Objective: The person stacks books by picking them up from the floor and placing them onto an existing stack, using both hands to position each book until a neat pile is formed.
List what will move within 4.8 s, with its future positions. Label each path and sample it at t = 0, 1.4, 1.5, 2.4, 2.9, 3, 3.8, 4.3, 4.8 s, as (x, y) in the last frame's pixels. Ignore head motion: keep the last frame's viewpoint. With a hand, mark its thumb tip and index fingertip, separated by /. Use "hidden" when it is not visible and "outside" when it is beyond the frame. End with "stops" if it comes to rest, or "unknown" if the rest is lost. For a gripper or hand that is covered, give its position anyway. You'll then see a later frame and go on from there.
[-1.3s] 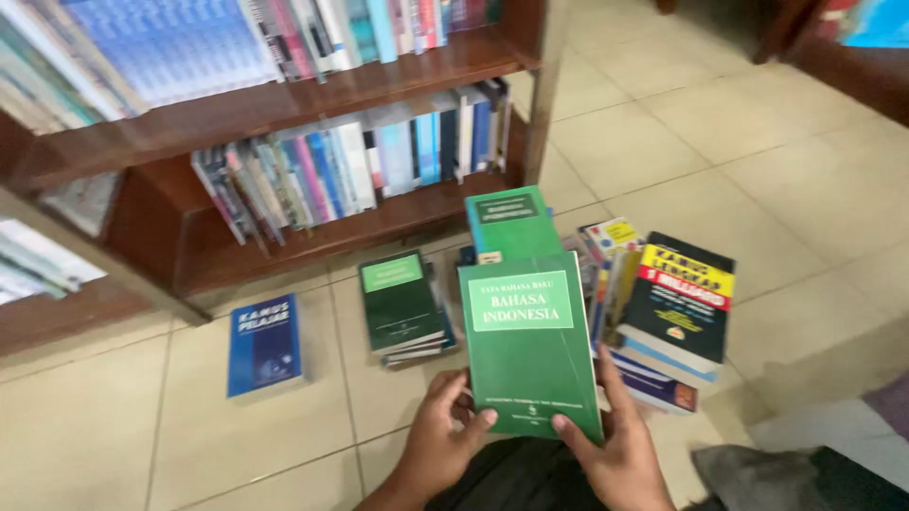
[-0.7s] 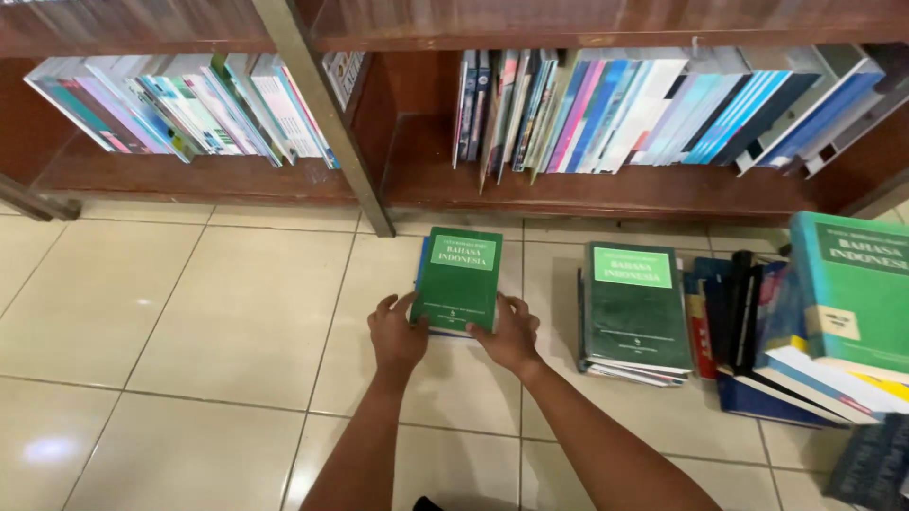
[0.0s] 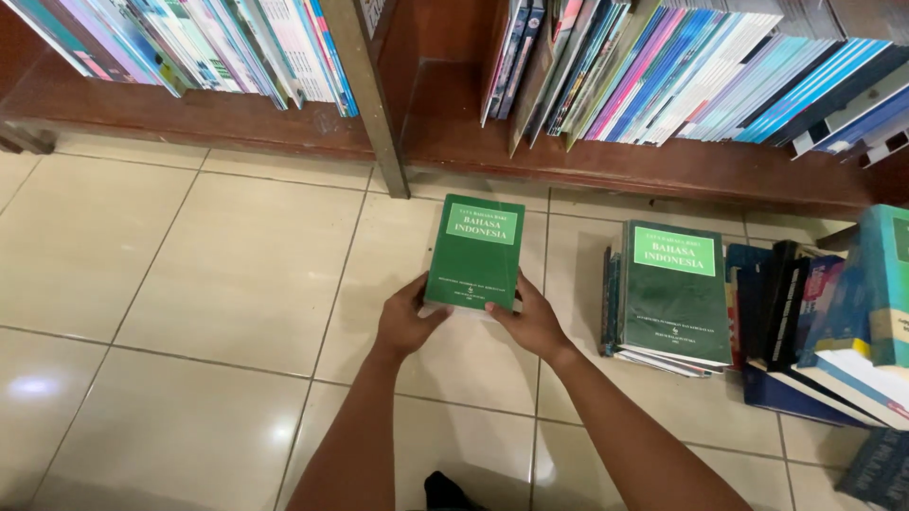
dark green Bahasa Indonesia book: (675, 291) (675, 291) (676, 296) (538, 249) (489, 259) (487, 258) (490, 260) (483, 255) (483, 255)
light green book with a white sticker: (892, 281) (892, 281) (892, 281) (892, 281) (892, 281) (892, 281) (892, 281) (892, 281) outside
left hand: (452, 313)/(429, 274) (615, 362)/(596, 321) (655, 353)/(625, 328) (511, 301)/(491, 278) (460, 308)/(447, 278) (458, 311)/(446, 278) (455, 316)/(441, 282) (452, 316)/(450, 285) (458, 323)/(440, 277)
right hand: (485, 306)/(512, 263) (753, 424)/(766, 384) (737, 418)/(756, 375) (570, 308)/(576, 274) (510, 312)/(534, 271) (499, 327)/(529, 271) (510, 326)/(528, 283) (693, 387)/(703, 333) outside

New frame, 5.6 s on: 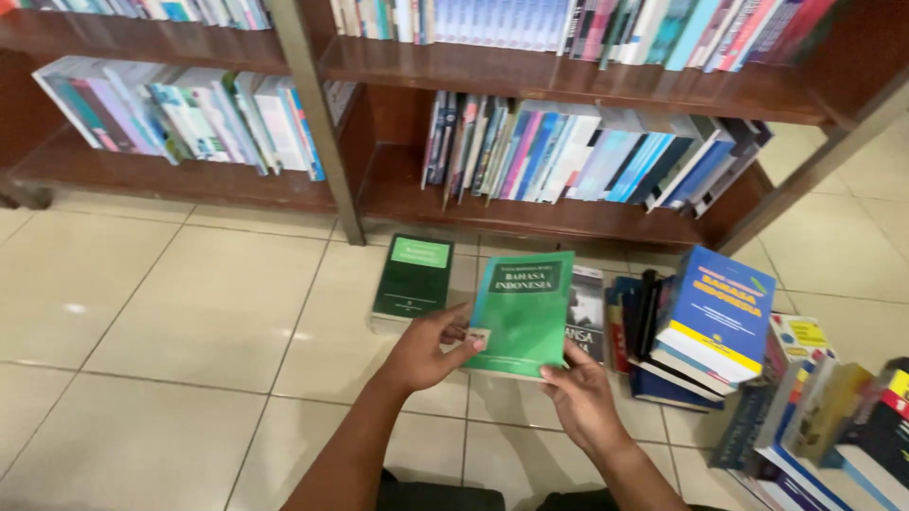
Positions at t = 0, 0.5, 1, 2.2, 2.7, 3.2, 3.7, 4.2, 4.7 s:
light green book with a white sticker: (521, 314) (436, 287) (433, 276) (428, 274) (427, 275) (429, 274) (432, 277) (507, 294) (529, 290)
left hand: (479, 347)/(480, 306) (395, 333)/(385, 291) (388, 316)/(385, 292) (392, 317)/(381, 286) (390, 321)/(381, 288) (395, 320)/(384, 291) (398, 325)/(385, 289) (400, 318)/(383, 288) (361, 298)/(372, 292)
right hand: (544, 374)/(541, 332) (447, 326)/(465, 308) (434, 325)/(445, 274) (436, 327)/(444, 278) (438, 326)/(443, 279) (436, 325)/(443, 275) (437, 308)/(454, 285) (521, 325)/(526, 291) (549, 326)/(552, 292)

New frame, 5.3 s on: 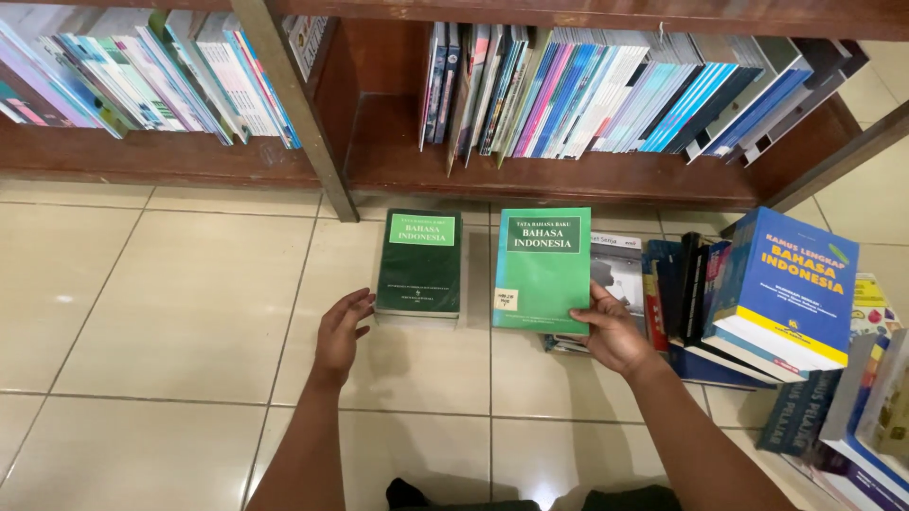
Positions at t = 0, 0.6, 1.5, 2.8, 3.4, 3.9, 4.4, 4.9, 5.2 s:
light green book with a white sticker: (543, 270) (510, 380) (504, 376) (498, 345) stops
black Kamus Lengkap 1 Milliard dictionary: hidden hidden outside outside outside outside (860, 449) (557, 300) (432, 252)
left hand: (365, 305)/(369, 288) (384, 312)/(375, 288) (474, 443)/(491, 378) (537, 421)/(555, 375) (803, 439)/(825, 382) outside outside/(880, 497) (501, 371)/(503, 314) (389, 289)/(378, 266)
right hand: (572, 315)/(573, 274) (552, 425)/(541, 376) (541, 446)/(538, 396) (785, 392)/(826, 345) outside outside outside (598, 410)/(586, 362) (448, 307)/(457, 272)

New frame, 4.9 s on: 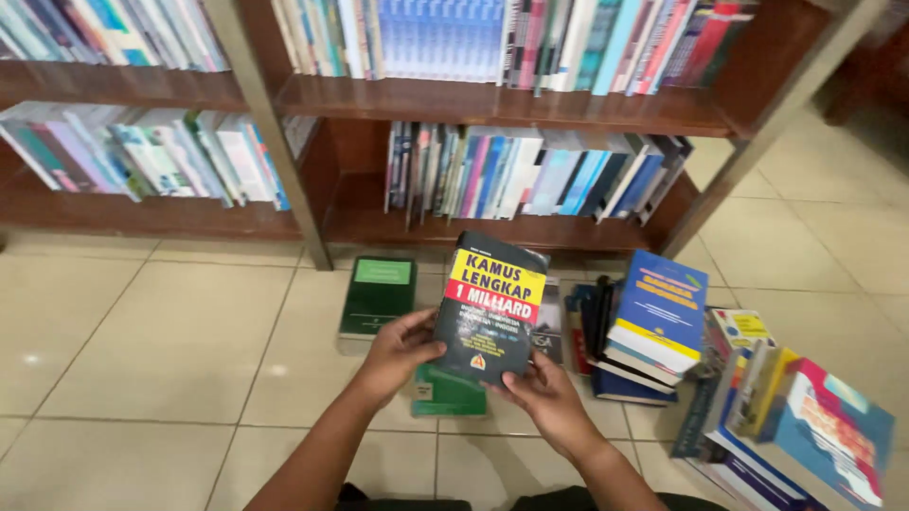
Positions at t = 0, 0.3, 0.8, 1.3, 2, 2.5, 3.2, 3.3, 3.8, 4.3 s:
black Kamus Lengkap 1 Milliard dictionary: (490, 311) (402, 283) (388, 292) (387, 288) (389, 289) (387, 289) (384, 290) (383, 296) (365, 300) (365, 300)
teal and pink Bahasa Indonesia dictionary: (832, 433) (832, 433) (832, 433) (832, 433) (832, 433) (832, 433) (832, 433) (832, 433) (832, 433) (817, 420)
left hand: (440, 352)/(443, 313) (360, 303)/(353, 288) (366, 332)/(347, 300) (352, 328)/(339, 297) (355, 333)/(342, 299) (351, 329)/(341, 299) (356, 333)/(350, 302) (358, 332)/(350, 316) (373, 336)/(349, 308) (503, 384)/(511, 352)
right hand: (509, 378)/(505, 349) (407, 318)/(417, 295) (391, 334)/(387, 291) (390, 331)/(386, 291) (391, 326)/(389, 288) (390, 328)/(386, 292) (396, 350)/(400, 300) (393, 358)/(403, 306) (467, 384)/(467, 333) (829, 446)/(894, 475)

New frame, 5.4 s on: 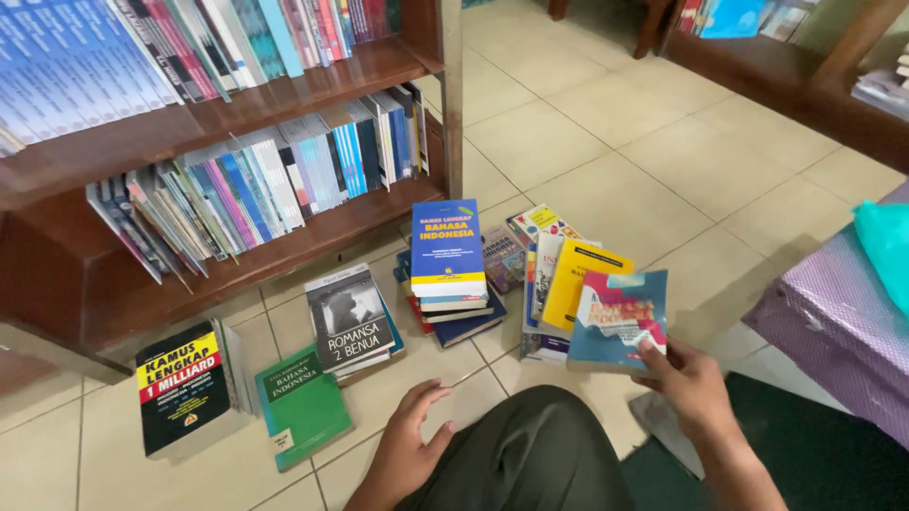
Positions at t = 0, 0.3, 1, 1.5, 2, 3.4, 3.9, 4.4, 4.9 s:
teal and pink Bahasa Indonesia dictionary: (619, 319) (466, 340) (171, 382) (175, 376) (174, 376) (172, 369) (172, 369) (172, 369) hidden
blue and yellow Bahasa Indonesia dictionary: (446, 243) (446, 243) (446, 243) (446, 243) (446, 243) (446, 243) (450, 254) (304, 353) (154, 371)
left hand: (451, 430)/(451, 391) (394, 426)/(391, 378) (167, 443)/(115, 423) (169, 451)/(130, 416) (167, 448)/(138, 417) (146, 430)/(103, 394) (234, 421)/(210, 379) (259, 415)/(262, 374) (137, 427)/(118, 413)
right hand: (647, 345)/(643, 347) (506, 377)/(495, 367) (205, 406)/(208, 360) (199, 430)/(175, 383) (209, 424)/(177, 384) (381, 340)/(369, 314) (468, 309)/(466, 277) (337, 408)/(333, 374) (182, 419)/(164, 395)

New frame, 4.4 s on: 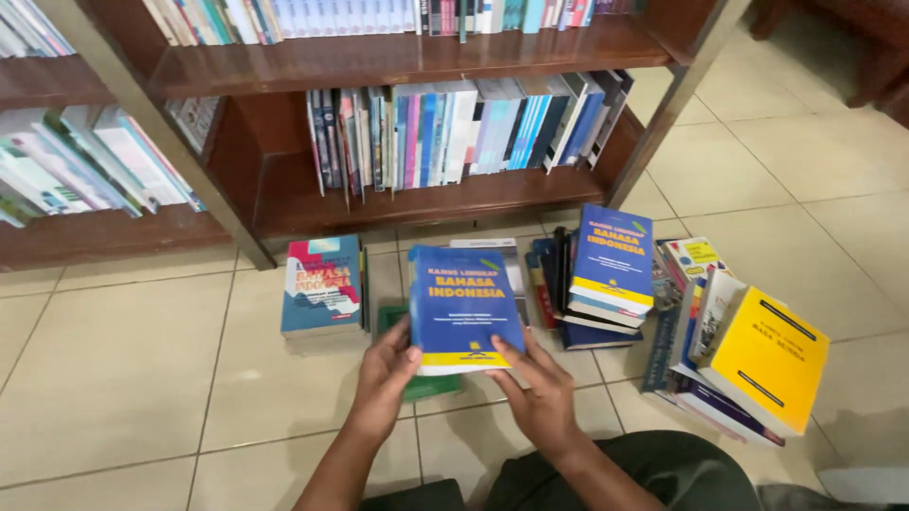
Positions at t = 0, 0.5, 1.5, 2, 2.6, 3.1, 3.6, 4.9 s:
blue and yellow Bahasa Indonesia dictionary: (466, 308) (319, 278) (322, 276) (329, 278) (329, 278) (329, 278) hidden hidden
blue and yellow Bahasa Indonesia dictionary: (614, 255) (614, 255) (614, 255) (614, 255) (606, 284) (539, 281) (306, 274) (300, 277)
left hand: (421, 354)/(420, 315) (289, 323)/(277, 305) (289, 343)/(282, 305) (319, 324)/(305, 281) (565, 348)/(541, 314) (514, 322)/(490, 302) (294, 320)/(283, 309) (282, 346)/(245, 293)
right hand: (489, 373)/(497, 339) (331, 330)/(324, 303) (340, 328)/(335, 298) (587, 298)/(616, 272) (628, 327)/(637, 330) (559, 335)/(567, 323) (337, 312)/(347, 293) (382, 355)/(381, 295)

